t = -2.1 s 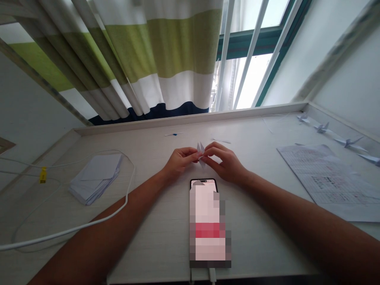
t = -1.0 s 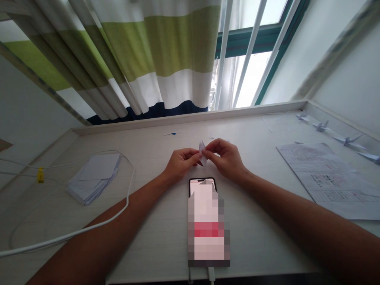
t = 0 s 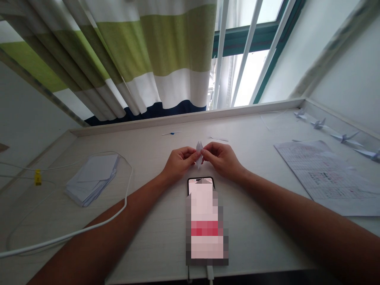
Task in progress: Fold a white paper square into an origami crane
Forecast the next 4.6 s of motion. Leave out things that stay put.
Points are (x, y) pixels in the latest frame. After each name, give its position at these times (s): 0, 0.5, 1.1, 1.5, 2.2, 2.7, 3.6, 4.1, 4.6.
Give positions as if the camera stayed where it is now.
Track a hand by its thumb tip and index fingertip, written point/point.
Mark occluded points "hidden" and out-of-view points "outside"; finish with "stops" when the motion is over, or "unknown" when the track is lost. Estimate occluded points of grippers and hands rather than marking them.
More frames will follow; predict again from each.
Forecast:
left hand: (202, 152)/(200, 155) (199, 149)/(197, 149) (195, 146)/(198, 148) (196, 147)/(197, 149) (199, 151)/(194, 145) (200, 154)/(198, 149) (199, 151)/(198, 152) stops
right hand: (200, 151)/(202, 157) (200, 152)/(197, 153) (201, 154)/(193, 149) (199, 157)/(193, 153) (201, 154)/(197, 150) (201, 149)/(201, 155) stops

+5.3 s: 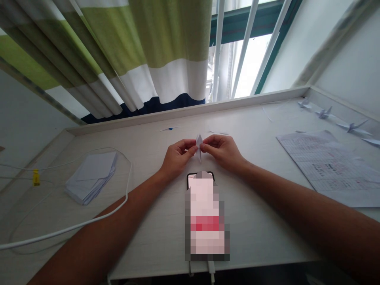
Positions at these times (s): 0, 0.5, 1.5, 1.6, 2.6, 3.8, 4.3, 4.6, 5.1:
left hand: (200, 147)/(198, 142) (201, 149)/(198, 144) (200, 148)/(194, 148) (199, 147)/(196, 147) (195, 142)/(194, 142) (198, 149)/(198, 145) stops
right hand: (198, 145)/(201, 146) (198, 146)/(201, 146) (195, 146)/(208, 146) (195, 146)/(206, 146) (198, 150)/(189, 147) (202, 147)/(195, 147) (199, 145)/(199, 147) (197, 147)/(197, 146) (197, 148)/(204, 144)

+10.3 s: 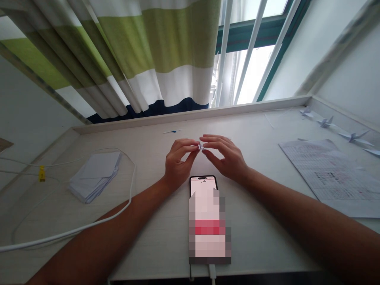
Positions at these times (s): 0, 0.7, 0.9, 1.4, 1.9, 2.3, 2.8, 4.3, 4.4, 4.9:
left hand: (200, 151)/(202, 149) (202, 152)/(203, 150) (201, 151)/(202, 150) (201, 151)/(199, 141) (203, 151)/(199, 141) (203, 150)/(194, 144) stops
right hand: (204, 152)/(200, 148) (206, 148)/(205, 146) (204, 149)/(203, 146) (203, 150)/(203, 147) (201, 151)/(203, 145) (200, 149)/(203, 143) (204, 150)/(198, 140) (204, 148)/(202, 147) (203, 149)/(203, 150) (204, 151)/(202, 154)

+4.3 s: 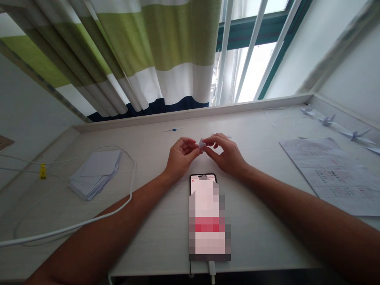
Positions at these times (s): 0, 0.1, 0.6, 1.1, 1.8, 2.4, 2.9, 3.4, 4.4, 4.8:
partly folded white paper crane: (202, 145) (201, 145) (200, 146) (201, 148) (201, 146) (201, 146) (202, 146) (201, 147) (210, 157) (208, 154)
left hand: (204, 149)/(194, 143) (205, 150)/(194, 143) (199, 145)/(194, 142) (204, 150)/(195, 142) (204, 151)/(197, 141) (204, 149)/(198, 144) (204, 150)/(196, 144) (206, 153)/(200, 145) (210, 161)/(209, 156) (209, 160)/(209, 156)
right hand: (204, 146)/(202, 145) (203, 147)/(203, 149) (204, 150)/(202, 152) (202, 150)/(203, 148) (203, 148)/(206, 145) (203, 149)/(204, 145) (203, 149)/(203, 142) (203, 149)/(200, 141) (211, 150)/(210, 154) (210, 148)/(210, 153)

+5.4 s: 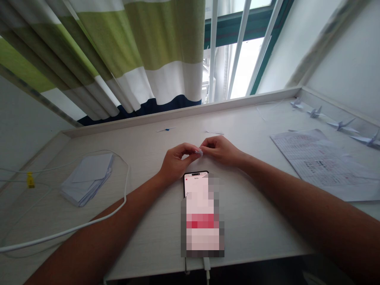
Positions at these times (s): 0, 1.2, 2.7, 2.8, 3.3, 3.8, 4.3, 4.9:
partly folded white paper crane: (199, 152) (194, 148) (191, 152) (191, 152) (192, 152) (191, 151) (192, 152) (195, 151)
left hand: (201, 155)/(199, 152) (195, 147)/(190, 145) (194, 145)/(190, 146) (193, 144)/(189, 146) (193, 144)/(188, 142) (194, 143)/(192, 144) (193, 142)/(191, 145) (195, 146)/(194, 146)
right hand: (199, 149)/(200, 154) (194, 150)/(198, 153) (192, 154)/(196, 155) stops

